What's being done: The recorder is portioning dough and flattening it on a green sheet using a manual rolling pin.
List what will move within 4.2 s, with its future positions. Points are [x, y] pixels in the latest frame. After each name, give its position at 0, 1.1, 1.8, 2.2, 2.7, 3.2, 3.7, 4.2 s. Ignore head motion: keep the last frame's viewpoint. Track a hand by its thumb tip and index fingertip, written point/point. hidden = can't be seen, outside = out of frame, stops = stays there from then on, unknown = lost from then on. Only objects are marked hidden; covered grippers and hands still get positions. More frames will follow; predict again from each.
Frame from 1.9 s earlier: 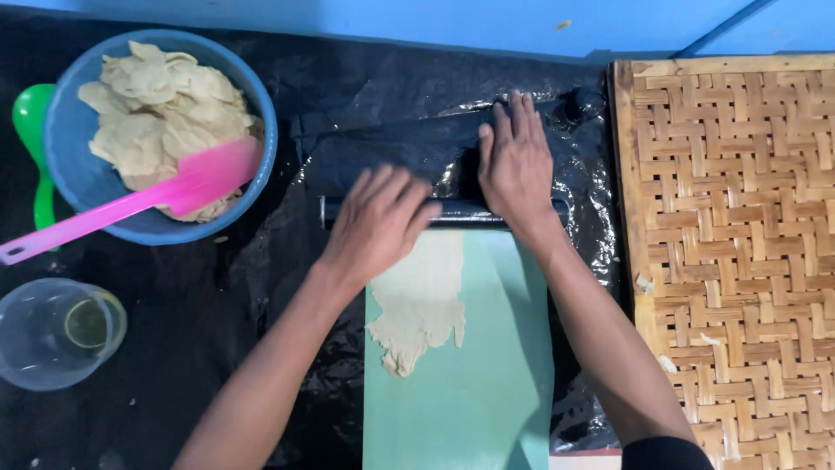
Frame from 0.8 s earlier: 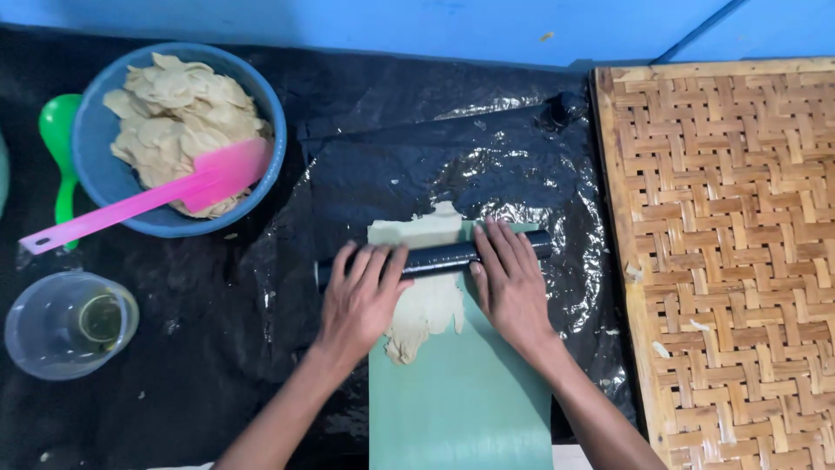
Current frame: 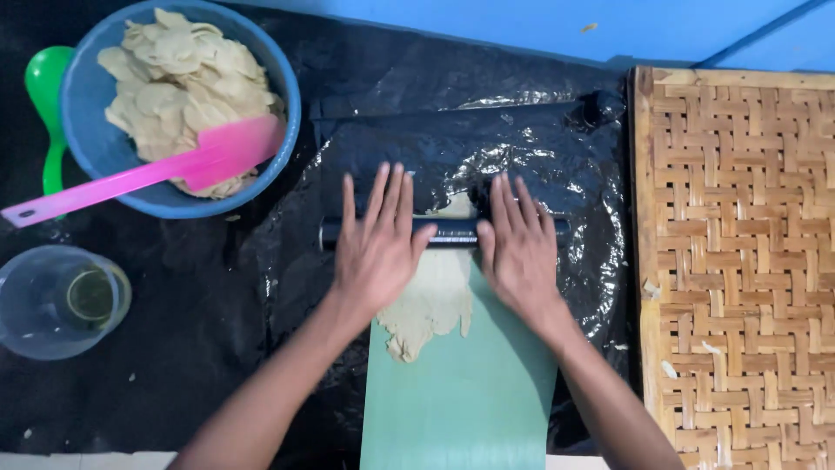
black rolling pin: [444, 234] [436, 130] [427, 246] [428, 251] [441, 199] [427, 163] stops
left hand: [435, 229]/[407, 174] [405, 168]/[389, 155] [406, 288]/[389, 245] [419, 268]/[406, 210] [440, 175]/[414, 125] [426, 170]/[407, 150] [421, 149]/[398, 145] [422, 147]/[400, 145]
right hand: [484, 223]/[501, 177] [489, 192]/[503, 188] [569, 198]/[564, 179] [483, 244]/[494, 199] [498, 144]/[519, 107] [534, 165]/[535, 166] [467, 196]/[474, 179] [471, 184]/[477, 178]

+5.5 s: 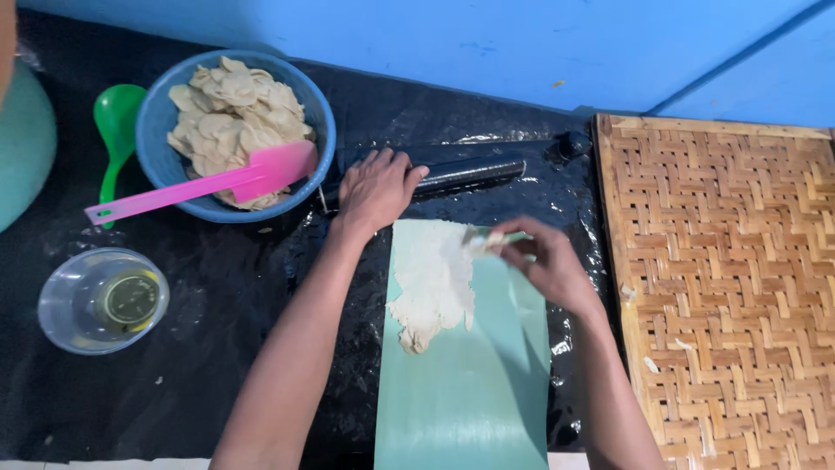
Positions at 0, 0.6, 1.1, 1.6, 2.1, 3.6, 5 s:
black rolling pin: [423, 181] [426, 186] [449, 215] [458, 240] [454, 273] [438, 224] [371, 202]
small dough scrap: [485, 242] [479, 258] [480, 257] hidden hidden hidden hidden
left hand: [423, 168]/[403, 171] [425, 206]/[413, 172] [440, 231]/[433, 192] [454, 261]/[455, 206] [442, 323]/[444, 270] [459, 188]/[436, 145] [373, 223]/[354, 193]
right hand: [498, 252]/[492, 234] [491, 257]/[488, 235] [565, 237]/[559, 232] [517, 226]/[539, 192] [505, 304]/[528, 264] [481, 179]/[494, 149] [457, 220]/[463, 212]

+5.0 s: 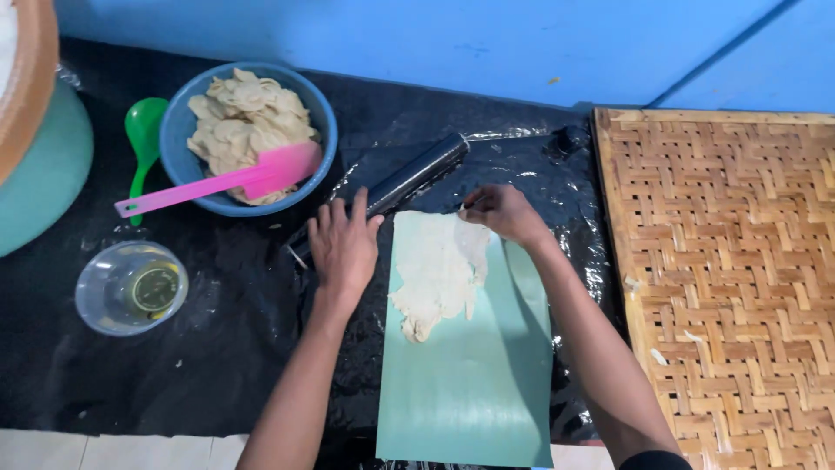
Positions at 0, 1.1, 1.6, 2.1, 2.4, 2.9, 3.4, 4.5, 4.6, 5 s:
black rolling pin: [378, 198] [380, 197] [379, 198] [379, 198] [380, 197] [381, 199] [383, 199] [392, 198] [414, 203] [469, 255]
left hand: [380, 218]/[363, 190] [383, 217]/[364, 187] [382, 215]/[362, 186] [383, 217]/[363, 188] [383, 217]/[364, 188] [385, 219]/[365, 189] [384, 221]/[365, 191] [389, 221]/[373, 190] [404, 229]/[390, 194] [456, 275]/[458, 240]
right hand: [462, 216]/[469, 209] [430, 210]/[431, 204] [423, 208]/[424, 204] [409, 211]/[417, 206] [423, 198]/[422, 197] [495, 228]/[508, 226] [481, 270]/[489, 260] [487, 274]/[486, 262] [494, 271]/[494, 261] [514, 237]/[526, 204]

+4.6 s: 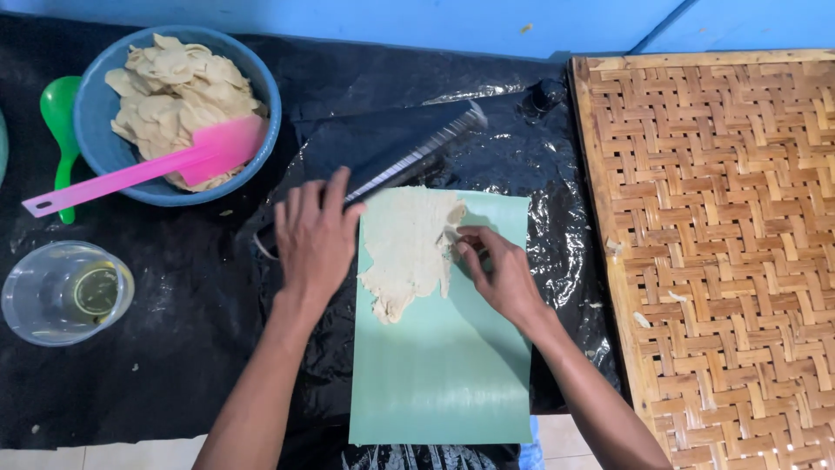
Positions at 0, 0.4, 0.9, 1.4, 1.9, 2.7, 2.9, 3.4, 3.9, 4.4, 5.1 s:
black rolling pin: [370, 178] [434, 234] [431, 250] [440, 289] [441, 317] [449, 309] [448, 302] [433, 258] [432, 242] [432, 290] [433, 231]
left hand: [361, 208]/[342, 170] [423, 253]/[422, 216] [430, 272]/[410, 218] [437, 330]/[427, 280] [417, 334]/[433, 302] [420, 322]/[434, 289] [434, 319]/[434, 285] [431, 269]/[416, 224] [437, 228]/[410, 178] [409, 313]/[410, 276] [436, 224]/[414, 174]
right hand: [463, 247]/[464, 235] [483, 209]/[496, 171] [479, 239]/[501, 194] [496, 331]/[504, 287] [473, 272]/[479, 260] [438, 247]/[443, 242] [446, 237]/[445, 237] [466, 226]/[470, 184] [469, 198]/[492, 154] [474, 315]/[491, 266] [467, 215]/[478, 176]

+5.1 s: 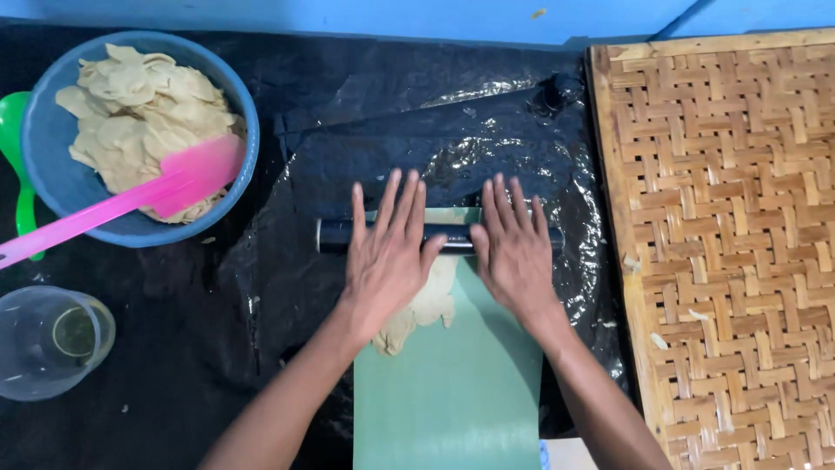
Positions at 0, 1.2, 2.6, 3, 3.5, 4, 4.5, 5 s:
black rolling pin: [440, 239] [446, 189] [446, 195] [446, 195] [446, 195] [449, 198] [450, 182] [446, 184]
pink spatula: [124, 204] [146, 202] [199, 170] [183, 179] [149, 207] [138, 230] [400, 287] [418, 289]
small lump of dough: hidden hidden hidden hidden [239, 142] [184, 131] [461, 250] [480, 240]
left hand: [443, 239]/[419, 184] [128, 209]/[122, 202] [211, 182]/[201, 172] [209, 159]/[190, 195] [168, 179]/[137, 224] [138, 190]/[133, 257] [397, 296]/[391, 287] [398, 313]/[436, 265]
right hand: [477, 228]/[490, 184] [470, 107]/[469, 114] [258, 156]/[275, 104] [262, 150]/[282, 106] [324, 152]/[321, 127] [513, 180]/[511, 169] [502, 186]/[506, 157] [506, 178]/[501, 157]

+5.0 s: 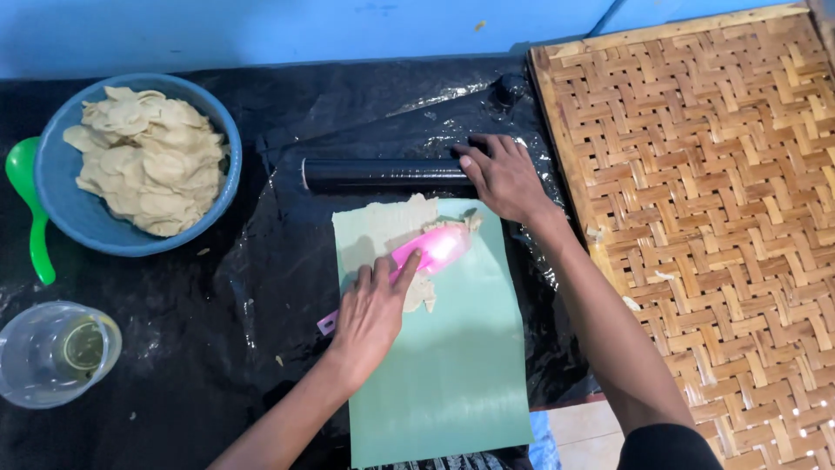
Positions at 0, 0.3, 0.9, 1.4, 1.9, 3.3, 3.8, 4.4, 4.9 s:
black rolling pin: [415, 176] [414, 168] [416, 174] [399, 176] [322, 233] [415, 259] [417, 255] [420, 224] [421, 240]
pink spatula: [398, 272] [402, 267] [258, 244] [256, 252] stops
left hand: [383, 297]/[412, 247] [396, 284]/[410, 250] [269, 269]/[257, 231] [374, 244]/[367, 218] [351, 265]/[335, 259] [386, 269]/[406, 233] [424, 251]/[400, 199] [425, 170]/[392, 121] [408, 257]/[408, 220]
right hand: [465, 162]/[460, 146] [466, 157]/[467, 138] [470, 190]/[476, 149] [454, 249]/[450, 237] [453, 241]/[463, 225] [468, 260]/[477, 231] [461, 230]/[468, 193] [457, 161]/[459, 137] [477, 214]/[476, 194]

